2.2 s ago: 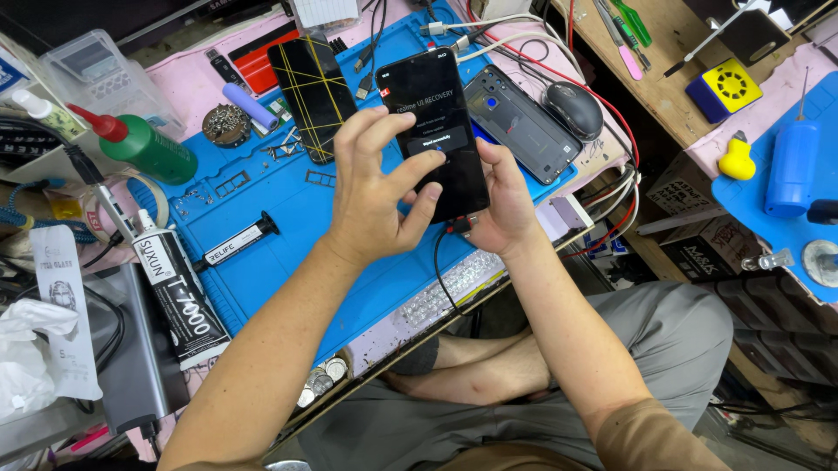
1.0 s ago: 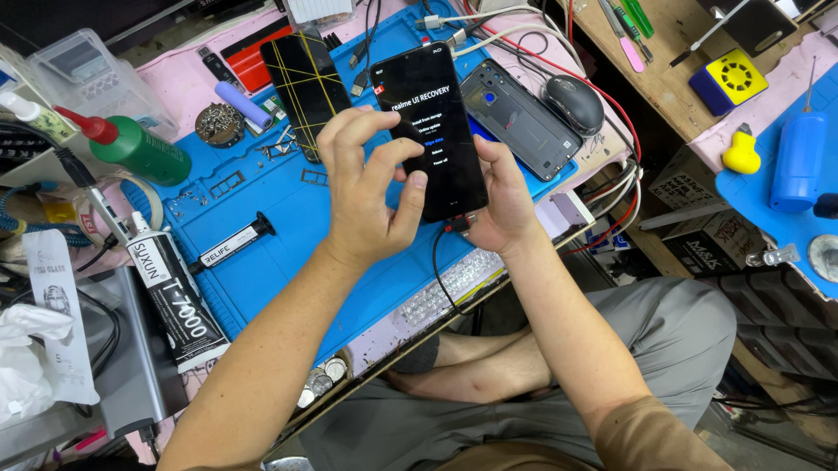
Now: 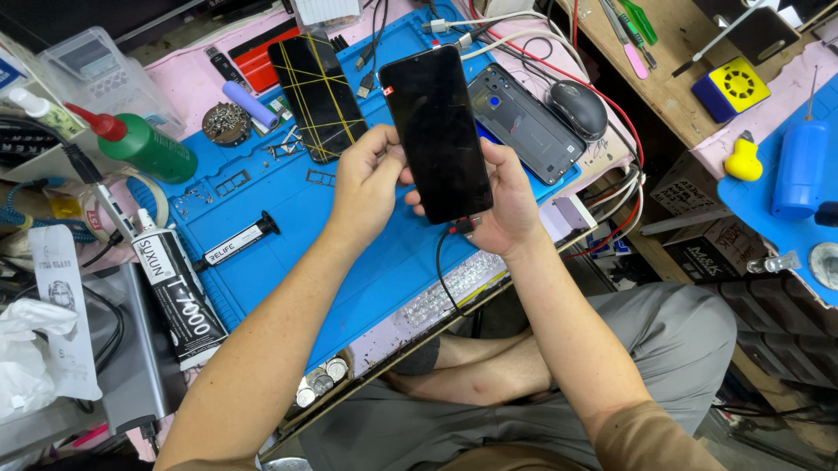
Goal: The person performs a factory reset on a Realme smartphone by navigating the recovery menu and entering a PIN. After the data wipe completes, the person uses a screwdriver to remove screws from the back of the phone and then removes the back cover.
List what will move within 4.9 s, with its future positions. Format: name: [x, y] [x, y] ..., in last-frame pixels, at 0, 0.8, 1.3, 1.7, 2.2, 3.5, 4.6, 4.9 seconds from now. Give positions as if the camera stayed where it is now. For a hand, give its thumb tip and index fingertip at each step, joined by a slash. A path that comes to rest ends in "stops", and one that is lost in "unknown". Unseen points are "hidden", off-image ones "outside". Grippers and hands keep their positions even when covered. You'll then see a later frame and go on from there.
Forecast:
black Realme smartphone with exposed battery: [436, 135] [432, 146] [430, 158] [433, 152] [438, 154] [415, 139] [428, 149] [421, 152]
left hand: [402, 148]/[413, 151] [397, 150]/[412, 148] [397, 165]/[412, 147] [398, 160]/[407, 137] [398, 144]/[384, 137] [412, 138]/[397, 108] [399, 130]/[420, 111] [418, 162]/[414, 129]
right hand: [485, 137]/[419, 144] [479, 148]/[412, 159] [486, 154]/[412, 174] [492, 153]/[426, 165] [491, 157]/[430, 161] [438, 177]/[425, 126] [443, 186]/[431, 122] [453, 179]/[434, 109]

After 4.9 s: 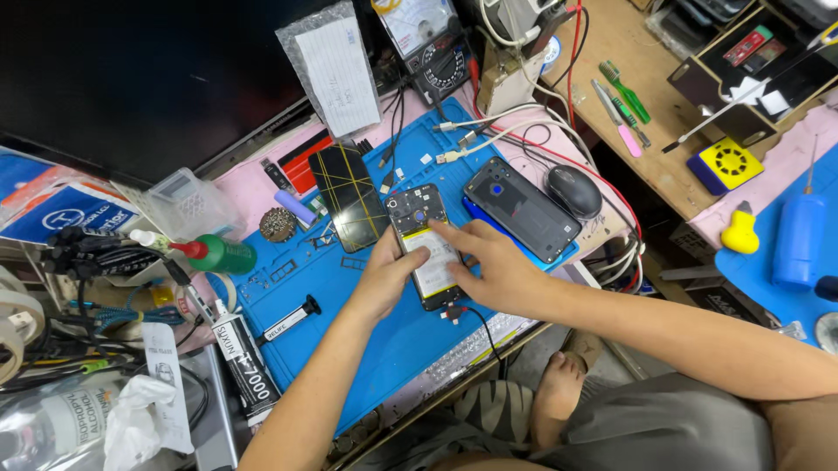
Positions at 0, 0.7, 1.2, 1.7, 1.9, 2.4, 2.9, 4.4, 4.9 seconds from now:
black Realme smartphone with exposed battery: [428, 246] [411, 249] [398, 251] [408, 263] [412, 267] [420, 272] [418, 273] [397, 250] [404, 255]
left hand: [428, 250]/[425, 218] [419, 256]/[417, 230] [395, 247]/[407, 213] [409, 264]/[416, 220] [420, 267]/[417, 231] [433, 276]/[425, 238] [429, 272]/[424, 236] [406, 247]/[394, 217] [414, 250]/[407, 220]
right hand: [452, 272]/[433, 219] [447, 265]/[438, 229] [433, 265]/[423, 239] [443, 256]/[433, 247] [454, 244]/[448, 238] [459, 243]/[462, 243] [456, 238]/[462, 241] [457, 221]/[456, 212] [433, 285]/[439, 287]

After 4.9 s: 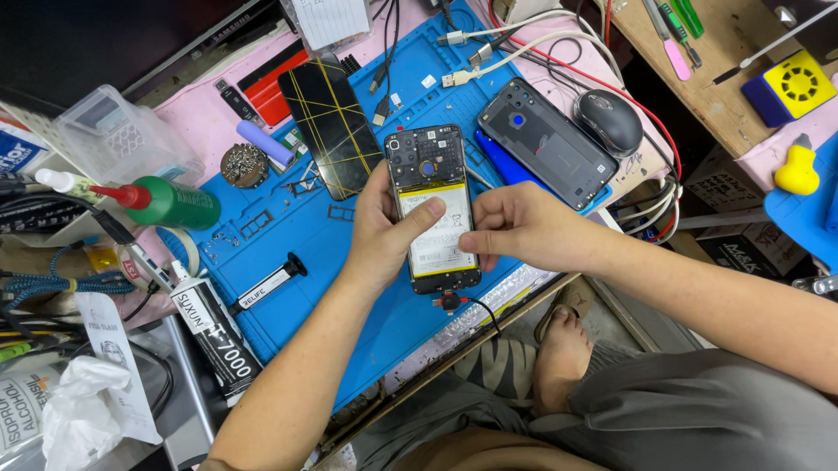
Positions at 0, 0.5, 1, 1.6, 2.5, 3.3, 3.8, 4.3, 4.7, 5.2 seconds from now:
black Realme smartphone with exposed battery: [433, 209] [432, 198] [435, 202] [439, 208] [443, 217] [451, 219] stops
gray precision screwdriver with red cap: [479, 179] [479, 179] [479, 179] [479, 179] [507, 155] [546, 185] [555, 205] [550, 214] [575, 210] hidden
left hand: [441, 202]/[427, 163] [441, 204]/[428, 167] [446, 212]/[433, 170] [448, 205]/[435, 172] [438, 218]/[421, 220] [214, 167]/[217, 159] [215, 157]/[215, 152] [232, 177]/[215, 166] [237, 176]/[227, 161] [378, 239]/[384, 235]
right hand: [463, 245]/[467, 247] [472, 256]/[470, 254] [473, 262]/[483, 270] [515, 231]/[519, 210] [519, 173]/[534, 168] [552, 193]/[572, 184] [552, 210]/[568, 198] [546, 214]/[544, 191] [550, 207]/[550, 187] [547, 212]/[542, 192]

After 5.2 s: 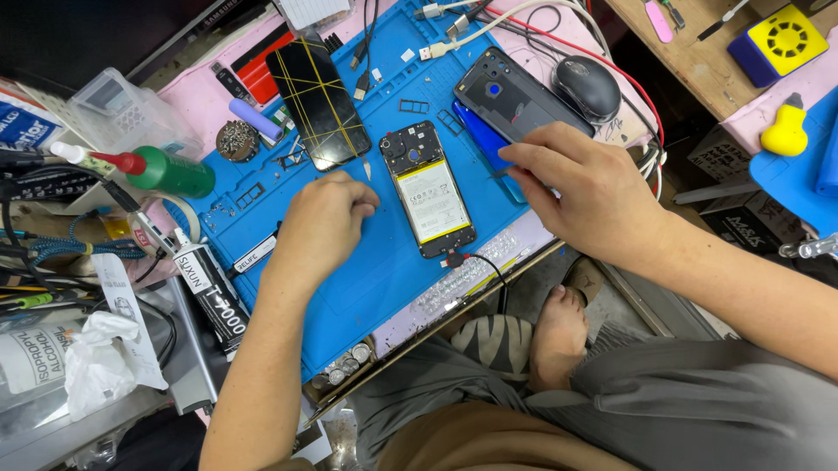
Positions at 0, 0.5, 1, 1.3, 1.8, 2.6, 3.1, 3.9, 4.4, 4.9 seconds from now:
gray precision screwdriver with red cap: hidden hidden hidden hidden [503, 157] [472, 134] [474, 139] [456, 118] stops
left hand: [366, 208]/[373, 205] [361, 204]/[364, 200] [392, 234]/[386, 231] [394, 235]/[380, 233] [426, 154]/[412, 112] [416, 153]/[410, 120] [420, 154]/[415, 124] [425, 151]/[431, 120] [411, 141]/[421, 115] [408, 145]/[419, 113]
right hand: [515, 177]/[507, 155] [508, 180]/[499, 157] [507, 181]/[497, 158] [508, 182]/[498, 162] [517, 169]/[508, 149] [491, 137]/[483, 115] [491, 142]/[483, 119] [459, 125]/[444, 85] [459, 125]/[441, 88] [457, 126]/[437, 89]

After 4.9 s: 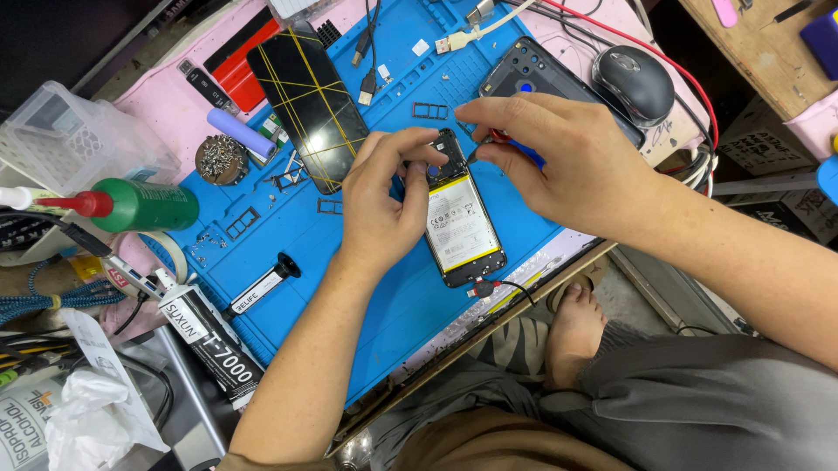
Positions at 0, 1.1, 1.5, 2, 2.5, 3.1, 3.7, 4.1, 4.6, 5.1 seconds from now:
gray precision screwdriver with red cap: [483, 147] hidden hidden hidden hidden hidden hidden [499, 133] [494, 138] [488, 135]
left hand: [419, 165]/[433, 131] [409, 166]/[419, 136] [412, 167]/[425, 139] [407, 169]/[423, 137] [406, 167]/[419, 139] [404, 164]/[417, 135] [406, 164]/[420, 134] [457, 191]/[459, 163] [463, 188]/[459, 173] [454, 177]/[445, 169]
right hand: [485, 151]/[465, 111] [488, 166]/[427, 161] [459, 164]/[439, 144] [464, 159]/[444, 135] [478, 164]/[433, 155] [475, 147]/[470, 124] [497, 166]/[485, 145] [498, 148]/[476, 127] [488, 154]/[466, 133] [481, 157]/[459, 134]

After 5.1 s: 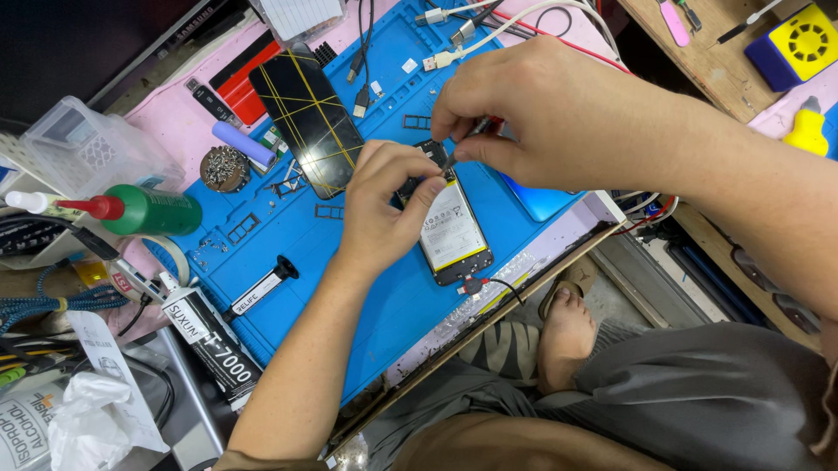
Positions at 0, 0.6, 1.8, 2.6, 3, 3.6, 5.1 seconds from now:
gray precision screwdriver with red cap: [471, 139] [448, 117] [449, 114] hidden hidden hidden hidden
left hand: [443, 181]/[434, 174] [415, 166]/[413, 152] [405, 165]/[411, 155] [396, 161]/[403, 151] [394, 162]/[400, 153] [395, 164]/[402, 153] [390, 246]/[387, 243]
right hand: [466, 159]/[445, 138] [445, 139]/[423, 107] [436, 136]/[440, 114] [437, 120]/[420, 108] [437, 120]/[415, 98] [437, 127]/[425, 115] [486, 190]/[472, 169]

